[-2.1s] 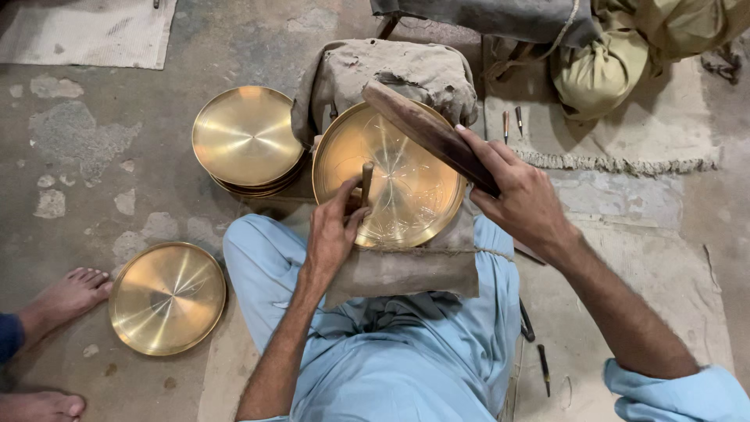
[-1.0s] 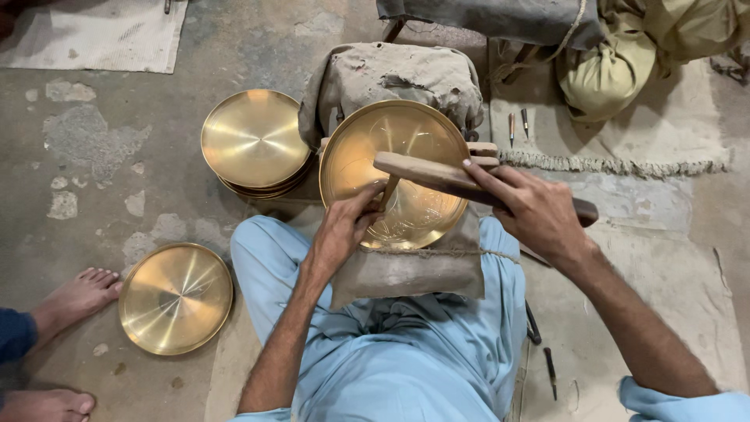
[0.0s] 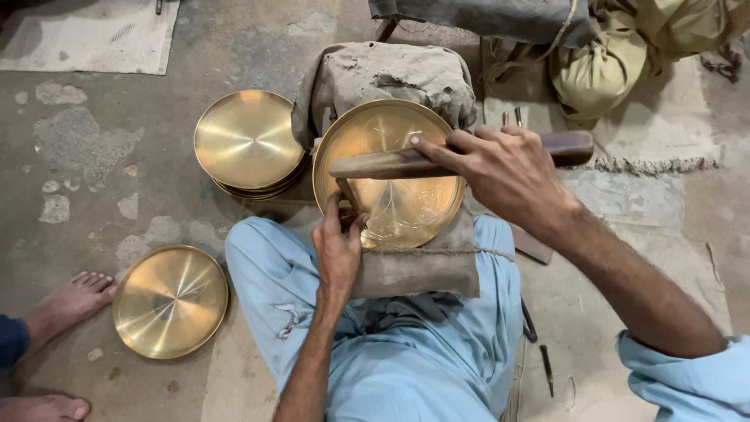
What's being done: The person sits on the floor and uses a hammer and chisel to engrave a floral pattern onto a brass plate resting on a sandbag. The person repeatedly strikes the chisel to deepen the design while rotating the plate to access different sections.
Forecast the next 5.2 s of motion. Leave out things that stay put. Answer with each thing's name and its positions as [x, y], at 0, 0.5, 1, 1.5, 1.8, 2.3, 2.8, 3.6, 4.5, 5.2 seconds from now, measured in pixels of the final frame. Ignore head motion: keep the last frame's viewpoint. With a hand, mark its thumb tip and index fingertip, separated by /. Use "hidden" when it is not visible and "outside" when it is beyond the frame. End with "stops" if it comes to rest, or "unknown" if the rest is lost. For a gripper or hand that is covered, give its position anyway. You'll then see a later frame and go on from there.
long wooden mallet stick: [462, 158] [461, 160] [468, 166] [443, 149] [447, 152] [459, 157] [443, 145] [481, 237] [490, 208] [448, 153]
small engraving chisel: [350, 199] [357, 202] [355, 199] [354, 199] [356, 197] [362, 196] [370, 196] [400, 214] [357, 200] [350, 204]
left hand: [364, 215]/[344, 191] [366, 218]/[350, 190] [367, 214]/[350, 187] [368, 213]/[349, 185] [368, 213]/[349, 187] [367, 213]/[355, 185] [372, 216]/[365, 184] [381, 225]/[403, 201] [369, 213]/[351, 190] [366, 214]/[346, 193]
right hand: [463, 157]/[414, 138] [460, 155]/[413, 137] [477, 173]/[440, 143] [465, 177]/[442, 126] [461, 169]/[431, 131] [471, 178]/[441, 136] [481, 190]/[465, 137] [489, 261]/[485, 216] [501, 225]/[488, 185] [454, 156]/[417, 132]

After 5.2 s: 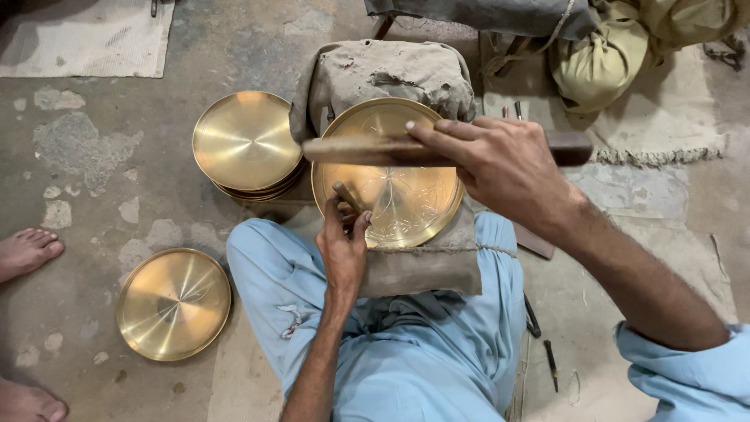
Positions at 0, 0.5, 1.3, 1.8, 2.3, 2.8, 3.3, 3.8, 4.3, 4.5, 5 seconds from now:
long wooden mallet stick: [448, 150] [425, 149] [456, 157] [456, 158] [434, 148] [452, 153] [476, 178] [513, 214] [498, 228] [501, 199] [491, 187]
small engraving chisel: [350, 203] [351, 202] [357, 203] [358, 202] [362, 202] [374, 196] [396, 199] [406, 212] [401, 205] [401, 208] [396, 199]
left hand: [367, 213]/[346, 193] [368, 213]/[349, 198] [370, 215]/[352, 192] [374, 216]/[353, 192] [373, 217]/[354, 191] [378, 217]/[368, 183] [384, 221]/[393, 184] [389, 230]/[411, 200] [385, 224]/[402, 190] [384, 225]/[404, 193] [381, 221]/[393, 186]
right hand: [454, 152]/[416, 130] [433, 153]/[396, 125] [452, 159]/[411, 142] [453, 161]/[420, 140] [453, 166]/[421, 124] [476, 178]/[455, 130] [493, 215]/[499, 163] [500, 243]/[527, 200] [506, 251]/[493, 205] [509, 238]/[520, 186] [500, 233]/[505, 175]

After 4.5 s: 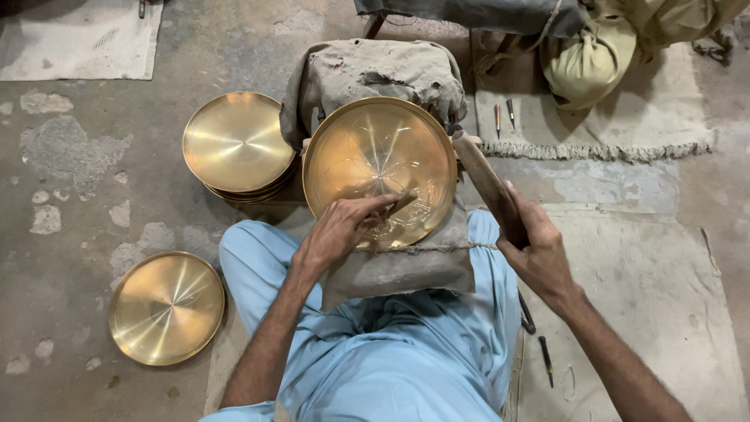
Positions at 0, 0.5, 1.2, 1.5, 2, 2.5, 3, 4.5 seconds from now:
long wooden mallet stick: [495, 197] [484, 184] [456, 150] [426, 140] [480, 164] [448, 152] [424, 154] [468, 165]
small engraving chisel: [395, 207] [390, 199] [360, 196] [349, 204] [369, 196] [359, 199] [345, 210] [369, 201]
left hand: [378, 225]/[397, 193] [375, 220]/[386, 185] [367, 216]/[354, 188] [365, 219]/[345, 198] [375, 217]/[364, 185] [370, 218]/[356, 191] [367, 221]/[340, 202] [376, 217]/[363, 184]
right hand: [503, 235]/[512, 184] [494, 230]/[498, 173] [468, 157]/[436, 126] [454, 164]/[426, 118] [489, 167]/[445, 144] [475, 168]/[435, 130] [436, 163]/[399, 133] [478, 165]/[432, 147]

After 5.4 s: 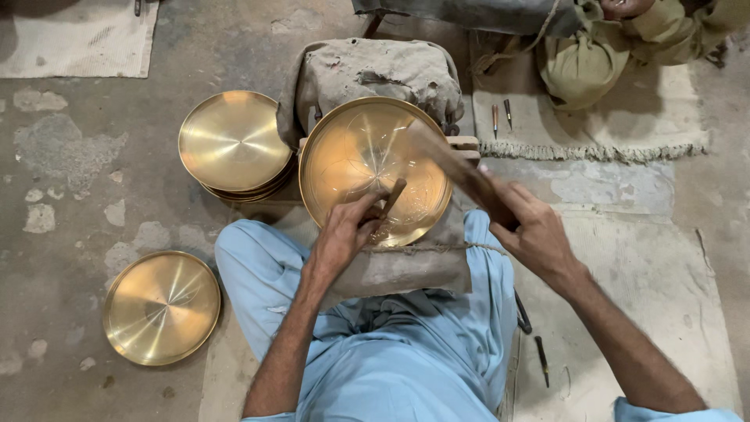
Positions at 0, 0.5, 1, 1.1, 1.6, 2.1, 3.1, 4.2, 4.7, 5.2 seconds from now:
long wooden mallet stick: [471, 181] [494, 177] [436, 136] [423, 140] [400, 151] [408, 159] [415, 157] [473, 217] [482, 204] [477, 173]
small engraving chisel: [390, 200] [341, 188] [342, 195] [342, 195] [337, 202] [335, 207] [336, 207] [397, 205] [393, 198] [372, 191]
left hand: [382, 221]/[388, 190] [354, 206]/[332, 175] [358, 210]/[340, 190] [357, 209]/[339, 189] [355, 212]/[336, 197] [359, 213]/[320, 190] [360, 214]/[329, 191] [377, 219]/[398, 195] [374, 216]/[390, 186] [366, 211]/[367, 177]
right hand: [492, 223]/[487, 176] [494, 218]/[511, 170] [453, 202]/[456, 150] [453, 194]/[450, 137] [423, 157]/[381, 123] [420, 163]/[375, 132] [416, 163]/[371, 135] [487, 239]/[479, 200] [498, 226]/[489, 184] [496, 193]/[468, 146]

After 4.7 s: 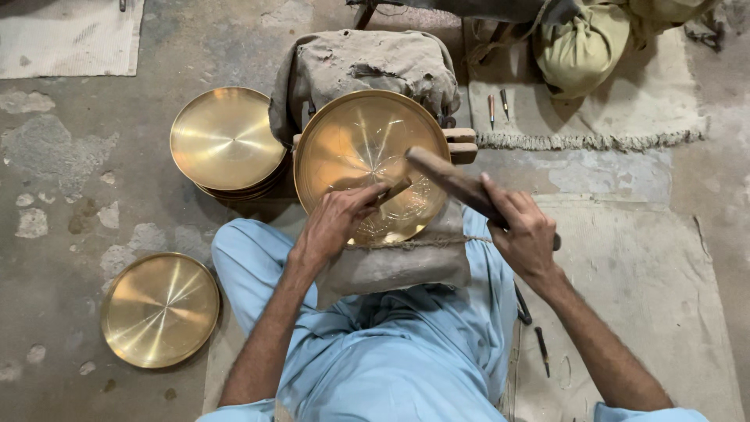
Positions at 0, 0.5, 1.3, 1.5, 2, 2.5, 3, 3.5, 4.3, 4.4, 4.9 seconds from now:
long wooden mallet stick: [480, 197] [474, 166] [428, 136] [428, 140] [450, 158] [467, 202] [489, 206] [464, 172] [436, 149] [405, 147] [418, 141]
small engraving chisel: [390, 193] [369, 187] [347, 192] [347, 191] [375, 188] [394, 196] [338, 197] [336, 208] [340, 207] [341, 203] [348, 199]
left hand: [372, 212]/[387, 181] [363, 207]/[364, 172] [361, 205]/[344, 185] [361, 204]/[343, 178] [364, 211]/[370, 174] [378, 216]/[394, 182] [355, 210]/[335, 188] [358, 212]/[331, 197] [361, 212]/[337, 192] [361, 212]/[336, 195] [362, 210]/[346, 192]
right hand: [497, 219]/[486, 176] [494, 185]/[465, 139] [456, 168]/[428, 111] [446, 167]/[415, 118] [482, 195]/[464, 139] [486, 238]/[483, 188] [499, 228]/[480, 178] [474, 189]/[435, 153] [424, 161]/[383, 140] [416, 152]/[379, 121] [435, 158]/[405, 117]

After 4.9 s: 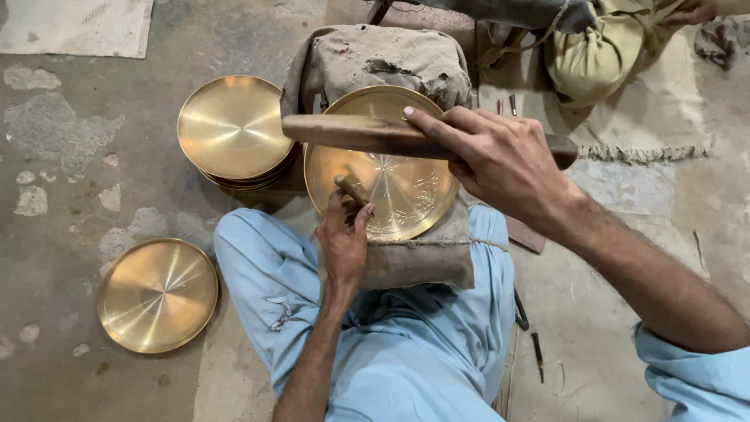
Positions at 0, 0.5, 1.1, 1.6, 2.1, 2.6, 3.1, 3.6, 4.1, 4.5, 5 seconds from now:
long wooden mallet stick: [428, 140] [414, 146] [488, 190] [485, 232] [491, 223] [494, 203] [479, 165] [428, 152] [435, 155] [415, 153] [414, 142]
small engraving chisel: [353, 195] [350, 197] [393, 190] [412, 204] [409, 203] [345, 193] [344, 198] stops
left hand: [366, 207]/[351, 187] [369, 207]/[352, 195] [381, 212]/[389, 181] [378, 223]/[404, 198] [381, 215]/[405, 192] [362, 209]/[341, 187] [362, 208]/[338, 188] [365, 209]/[341, 195] [366, 210]/[341, 196] [367, 211]/[340, 195] [368, 211]/[346, 200]
right hand: [444, 158]/[417, 114] [435, 164]/[400, 119] [494, 212]/[482, 171] [491, 253]/[494, 214] [493, 242]/[512, 202] [503, 227]/[496, 178] [477, 168]/[437, 145] [418, 163]/[374, 140] [428, 168]/[380, 143] [415, 161]/[369, 136] [412, 151]/[372, 128]

